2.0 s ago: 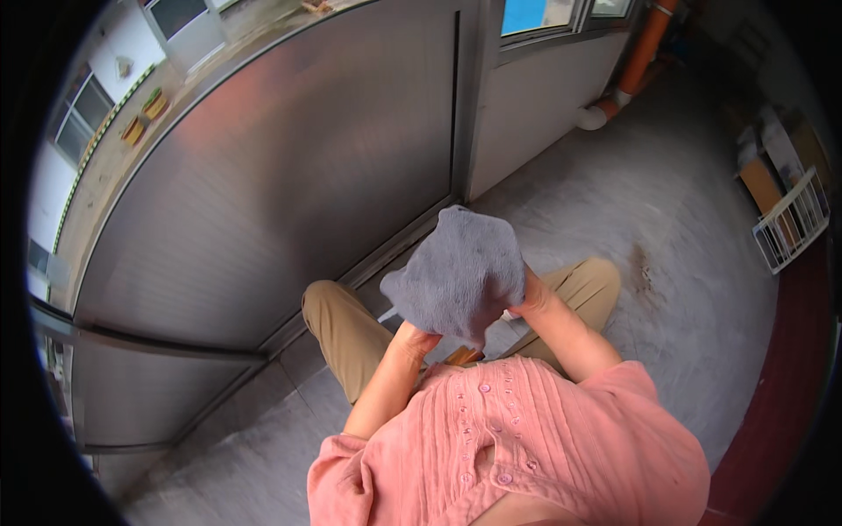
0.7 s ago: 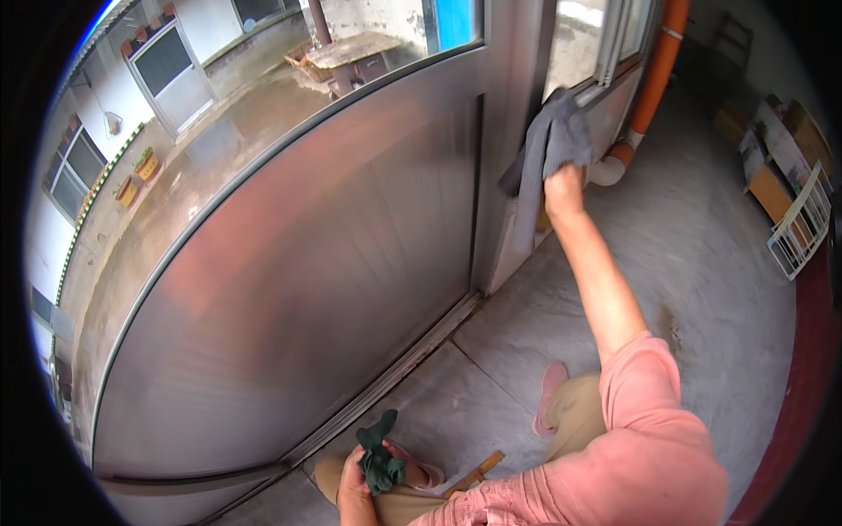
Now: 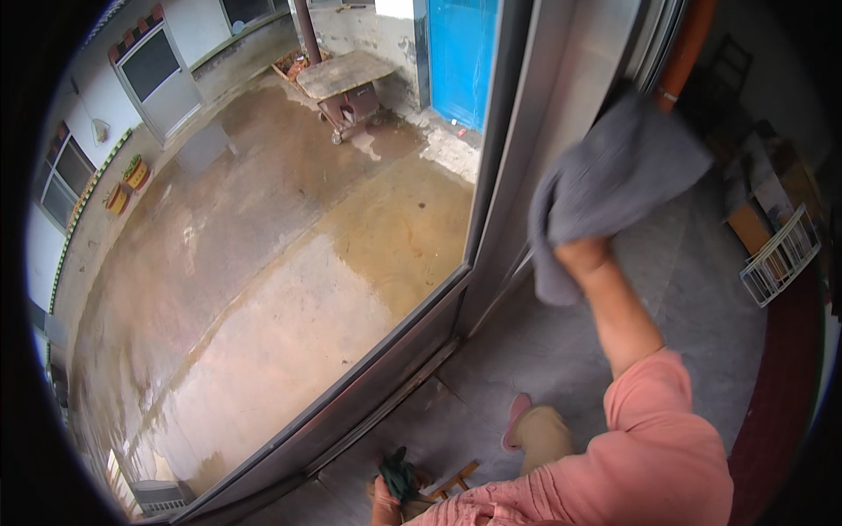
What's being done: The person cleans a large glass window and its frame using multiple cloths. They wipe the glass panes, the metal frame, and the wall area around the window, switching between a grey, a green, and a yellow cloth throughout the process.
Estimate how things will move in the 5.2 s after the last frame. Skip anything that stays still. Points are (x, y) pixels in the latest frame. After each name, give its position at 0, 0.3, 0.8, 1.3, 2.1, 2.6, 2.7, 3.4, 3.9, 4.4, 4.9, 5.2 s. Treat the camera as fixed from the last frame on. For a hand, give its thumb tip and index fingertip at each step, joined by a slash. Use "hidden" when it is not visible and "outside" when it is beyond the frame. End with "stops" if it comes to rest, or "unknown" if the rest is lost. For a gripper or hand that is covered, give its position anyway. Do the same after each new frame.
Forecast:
grey cloth with yellow backing: (612, 178) (577, 65) (536, 267) (578, 262) (630, 102) (603, 183) (618, 197) (642, 339) (636, 323) (624, 287) (605, 294) (596, 289)
dark green cloth: (400, 476) (394, 488) (423, 492) (431, 478) (575, 451) (616, 449) (615, 444) (488, 481) (597, 418) (667, 385) (637, 348) (604, 350)
wooden folding stool with blue woven seat: (454, 483) (454, 483) (454, 483) (454, 483) (454, 483) (454, 483) (454, 483) (479, 517) (522, 445) (645, 331) (634, 319) (634, 319)
left hand: (388, 462)/(399, 452) (380, 480)/(392, 476) (407, 478)/(420, 467) (418, 460)/(430, 454) (553, 449)/(560, 433) (601, 456)/(602, 449) (599, 452)/(601, 444) (477, 487)/(475, 482) (572, 422)/(573, 421) (657, 373)/(658, 375) (628, 334)/(621, 330) (594, 334)/(587, 336)
right hand: (556, 186)/(561, 157) (526, 95)/(534, 76) (525, 255)/(526, 231) (572, 221)/(568, 220) (617, 89)/(619, 84) (604, 151)/(599, 149) (608, 170)/(603, 170) (634, 328)/(631, 331) (630, 315)/(624, 317) (617, 276)/(610, 281) (612, 303)/(602, 292) (601, 294)/(575, 295)

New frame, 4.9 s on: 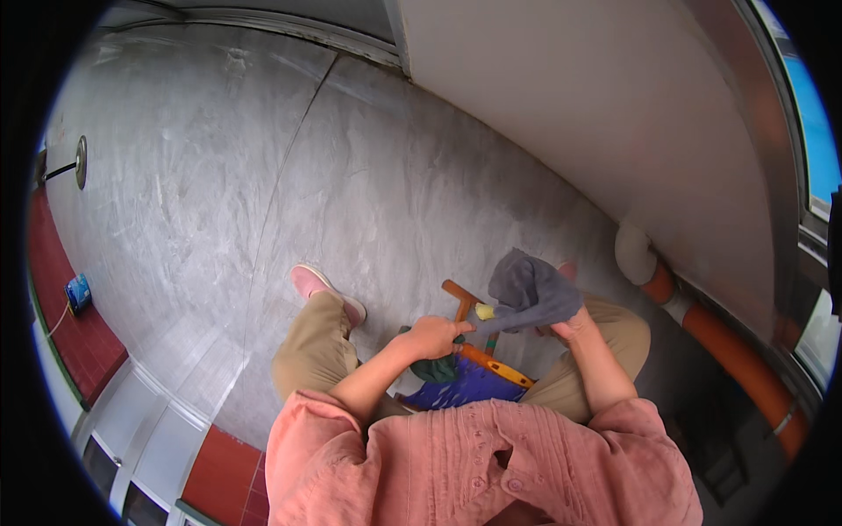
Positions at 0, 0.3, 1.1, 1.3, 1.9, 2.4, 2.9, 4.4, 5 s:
grey cloth with yellow backing: (531, 292) (543, 268) (727, 324) (765, 301) (774, 315) (766, 317) (771, 296) (622, 18) (616, 43)
dark green cloth: (434, 364) (419, 307) (389, 405) (380, 434) (405, 365) (450, 464) hidden (517, 200) (482, 191)
left hand: (458, 345)/(465, 331) (448, 281)/(443, 266) (409, 437)/(402, 418) (398, 409)/(393, 394) (417, 317)/(448, 297) (464, 460)/(448, 451) unknown
right hand: (512, 311)/(534, 286) (532, 281)/(525, 218) (731, 318)/(740, 306) (765, 269)/(779, 270) (782, 303)/(794, 304) (781, 319)/(792, 325) (775, 276)/(791, 281) (609, 59)/outside (591, 31)/outside

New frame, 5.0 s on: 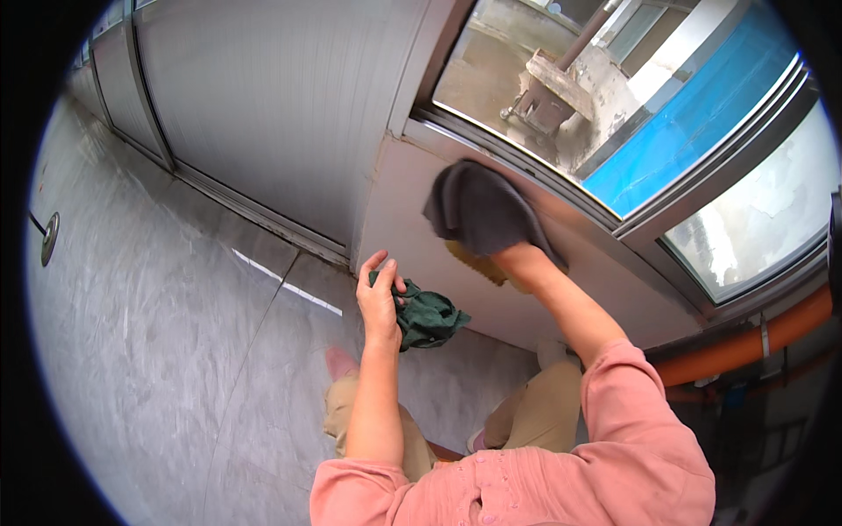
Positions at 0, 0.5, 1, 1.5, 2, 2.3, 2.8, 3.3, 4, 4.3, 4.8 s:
grey cloth with yellow backing: (480, 213) (476, 50) (444, 150) (557, 252) (567, 328) (580, 335) (512, 352) (614, 316) (453, 166) (511, 248) (392, 222)
dark green cloth: (426, 316) (422, 310) (425, 311) (451, 373) (466, 373) (491, 364) (490, 375) (507, 362) (448, 324) stops
left hand: (396, 260)/(392, 252) (389, 256)/(386, 247) (373, 256)/(367, 247) (478, 323)/(485, 313) (515, 327)/(523, 316) (510, 306)/(518, 301) (516, 331)/(521, 332) (525, 336)/(534, 322) (407, 274)/(410, 270) (402, 274)/(406, 272) (408, 280)/(413, 279)
right hand: (468, 211)/(463, 184) (487, 46)/(491, 27) (422, 158)/(420, 155) (563, 272)/(568, 237) (584, 319)/(576, 297) (578, 344)/(582, 324) (524, 349)/(518, 339) (642, 320)/(630, 298) (444, 185)/(429, 161) (499, 256)/(480, 241) (393, 234)/(375, 219)

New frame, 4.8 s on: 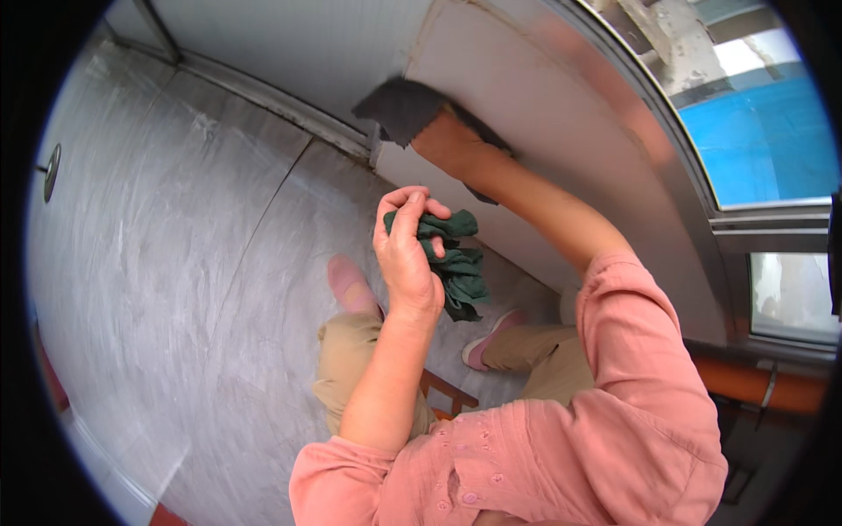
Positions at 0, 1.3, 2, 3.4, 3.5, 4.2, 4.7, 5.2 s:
grey cloth with yellow backing: (408, 112) (492, 231) (432, 194) (677, 255) (676, 256) (712, 295) (723, 304) (813, 316)
dark green cloth: (450, 263) (444, 293) (444, 315) (400, 394) (385, 405) (432, 441) (409, 418) (420, 366)
left hand: (410, 195)/(418, 194) (430, 242)/(436, 242) (445, 277)/(451, 279) (349, 349)/(364, 343) (332, 368)/(347, 358) (434, 444)/(419, 431) (407, 411)/(391, 387) (406, 368)/(378, 333)
right hand: (408, 127)/(385, 106) (487, 241)/(479, 237) (435, 206)/(432, 203) (663, 252)/(677, 245) (671, 257)/(681, 249) (711, 291)/(721, 287) (733, 303)/(743, 306) unknown

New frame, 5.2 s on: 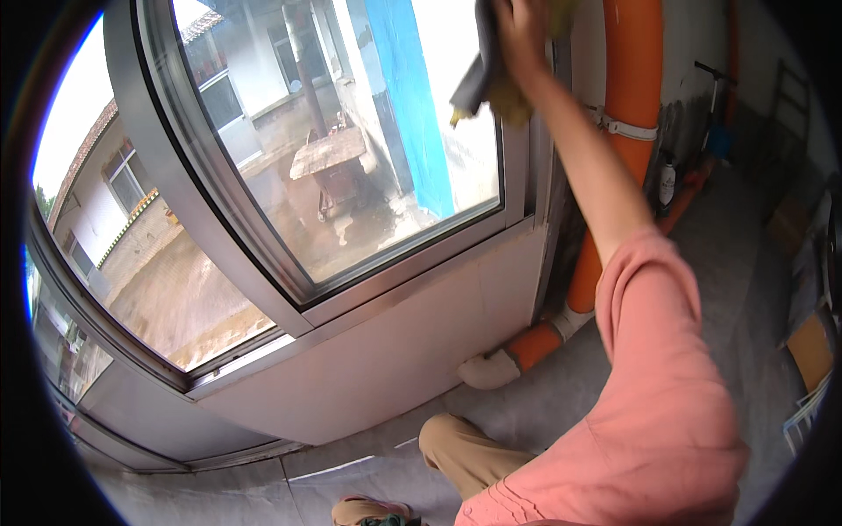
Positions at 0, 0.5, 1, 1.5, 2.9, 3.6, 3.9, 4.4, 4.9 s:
grey cloth with yellow backing: (497, 63) (496, 34) (525, 221) (520, 229) (481, 291) (513, 315) (440, 365) (423, 318) (370, 363)
dark green cloth: (391, 521) (388, 519) outside outside outside outside outside (333, 499) (349, 457)
left hand: outside/(345, 521) (373, 523)/(348, 517) outside/(354, 520) outside outside outside outside (311, 495)/(313, 489) (323, 449)/(324, 448)
right hand: (493, 10)/outside outside (527, 207)/(529, 188) (510, 229)/(518, 216) (505, 271)/(512, 256) (527, 298)/(535, 292) (431, 363)/(432, 356) (427, 302)/(435, 289) (373, 372)/(359, 375)

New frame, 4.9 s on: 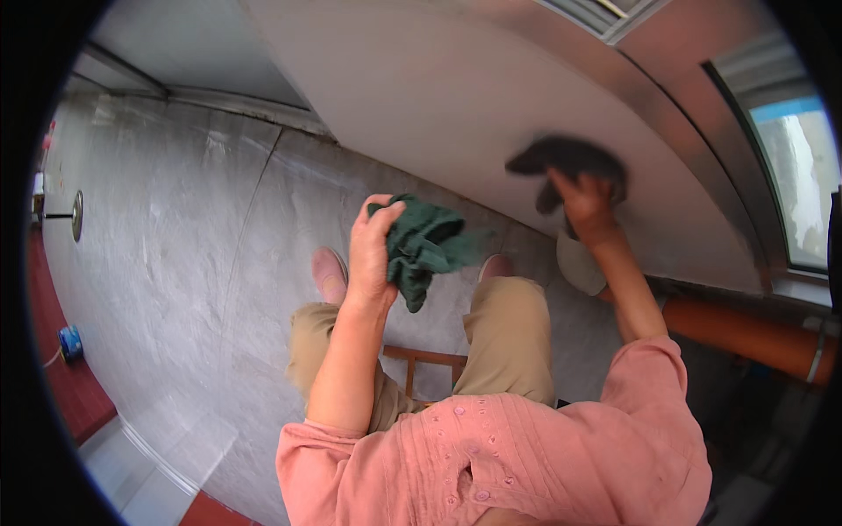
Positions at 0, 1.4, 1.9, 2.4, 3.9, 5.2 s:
grey cloth with yellow backing: (572, 164) (334, 119) (537, 214) (503, 226) (680, 177) (484, 437)
dark green cloth: (424, 246) (393, 300) (401, 307) (491, 344) (528, 367) (533, 383)
left hand: (394, 204)/(395, 201) (361, 285)/(362, 282) (361, 286)/(363, 281) (455, 279)/(474, 264) (682, 236)/(707, 224) (492, 411)/(498, 403)
right hand: (559, 173)/(544, 158) (343, 127)/(330, 118) (534, 221)/(527, 208) (512, 254)/(502, 222) (535, 347)/(524, 333) (606, 372)/(591, 357)

